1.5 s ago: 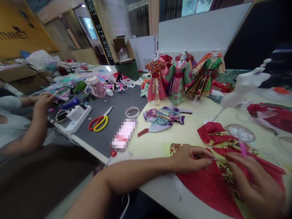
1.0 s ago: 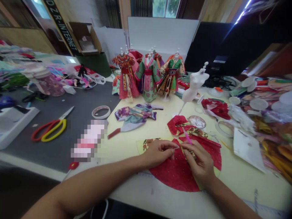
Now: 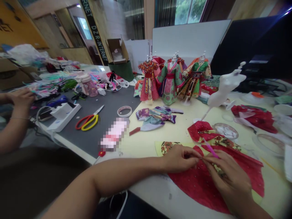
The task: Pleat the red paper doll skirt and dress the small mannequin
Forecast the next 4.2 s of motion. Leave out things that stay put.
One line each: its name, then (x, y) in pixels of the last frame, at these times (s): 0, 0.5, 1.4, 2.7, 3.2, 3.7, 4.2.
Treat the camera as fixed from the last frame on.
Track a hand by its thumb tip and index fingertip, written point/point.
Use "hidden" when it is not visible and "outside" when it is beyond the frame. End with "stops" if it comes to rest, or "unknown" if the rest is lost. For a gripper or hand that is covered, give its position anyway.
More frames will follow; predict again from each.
pink pen-shaped craft tool: (214, 155) (214, 154) (211, 151) (210, 148) (208, 150) (207, 157) (208, 154)
left hand: (198, 161)/(205, 160) (200, 161)/(204, 158) (199, 158)/(202, 158) (196, 151)/(198, 145) (192, 149)/(196, 143) (192, 150)/(201, 147) (193, 146)/(192, 138)
right hand: (207, 163)/(204, 159) (206, 163)/(204, 160) (205, 160)/(202, 160) (210, 158)/(201, 153) (206, 161)/(198, 150) stops

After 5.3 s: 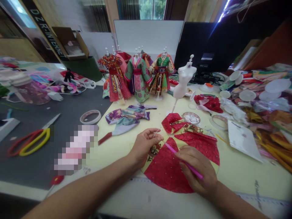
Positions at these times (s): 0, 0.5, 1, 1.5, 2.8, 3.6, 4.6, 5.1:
pink pen-shaped craft tool: (183, 161) (181, 158) (181, 158) (181, 157) (183, 156) (170, 164) (165, 163) (164, 163)
left hand: (164, 138)/(160, 131) (164, 138)/(160, 131) (165, 138)/(160, 131) (165, 139)/(161, 132) (156, 128)/(158, 126) (148, 129)/(150, 126) (144, 133)/(150, 130) (144, 134)/(150, 130)
right hand: (183, 163)/(176, 157) (181, 161)/(174, 155) (180, 160)/(173, 156) (181, 160)/(173, 155) (183, 159)/(176, 153) (172, 168)/(164, 162) (167, 169)/(159, 160) (167, 168)/(158, 160)

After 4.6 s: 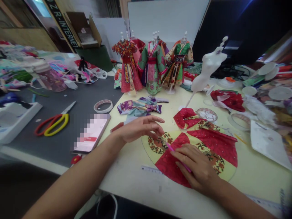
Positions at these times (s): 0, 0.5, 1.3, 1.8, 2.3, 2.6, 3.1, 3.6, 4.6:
left hand: (159, 125)/(164, 123) (159, 126)/(164, 123) (160, 127)/(165, 125) (161, 128)/(166, 124) (164, 130)/(168, 126) (165, 132)/(169, 127) (167, 134)/(170, 128) (167, 135)/(170, 129) (168, 134)/(173, 130)

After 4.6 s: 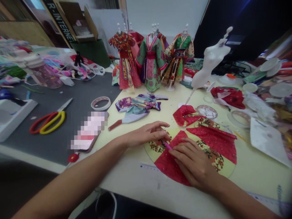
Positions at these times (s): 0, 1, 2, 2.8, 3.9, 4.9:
pink pen-shaped craft tool: (175, 153) (203, 141) (231, 122) (200, 135) (194, 137) (196, 130)
left hand: (167, 132)/(172, 127) (159, 125)/(163, 121) (171, 134)/(172, 132) (190, 147)/(191, 144) (185, 149)/(187, 150) (184, 140)/(180, 132)
right hand: (179, 159)/(168, 152) (200, 157)/(197, 147) (223, 137)/(217, 133) (196, 146)/(190, 141) (190, 150)/(188, 151) (194, 144)/(187, 140)

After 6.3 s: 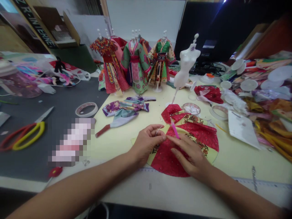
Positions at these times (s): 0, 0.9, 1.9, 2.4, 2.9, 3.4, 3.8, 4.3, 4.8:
pink pen-shaped craft tool: (176, 133) (180, 129) (189, 144) (187, 146) (187, 146) (188, 145) (193, 139) (188, 140) (186, 140)
left hand: (168, 137)/(163, 127) (168, 138)/(164, 127) (165, 134)/(160, 124) (165, 134)/(160, 124) (166, 134)/(160, 125) (165, 134)/(160, 125) (167, 137)/(163, 127) (163, 142)/(167, 131) (163, 143)/(170, 135)
right hand: (174, 150)/(167, 136) (177, 144)/(171, 135) (190, 148)/(183, 141) (188, 148)/(181, 143) (188, 149)/(181, 144) (189, 149)/(182, 143) (194, 138)/(193, 140) (189, 137)/(189, 141) (187, 138)/(187, 141)

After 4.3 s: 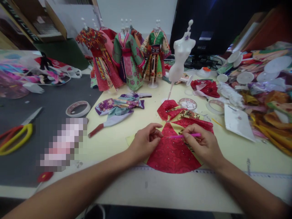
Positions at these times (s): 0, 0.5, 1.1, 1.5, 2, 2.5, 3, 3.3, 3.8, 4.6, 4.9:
left hand: (159, 139)/(162, 128) (159, 140)/(165, 132) (159, 141)/(166, 133) (159, 142)/(166, 133) (160, 142)/(167, 134) (160, 142)/(167, 133) (160, 142)/(167, 133) (160, 142)/(167, 133) (162, 143)/(168, 136) stops

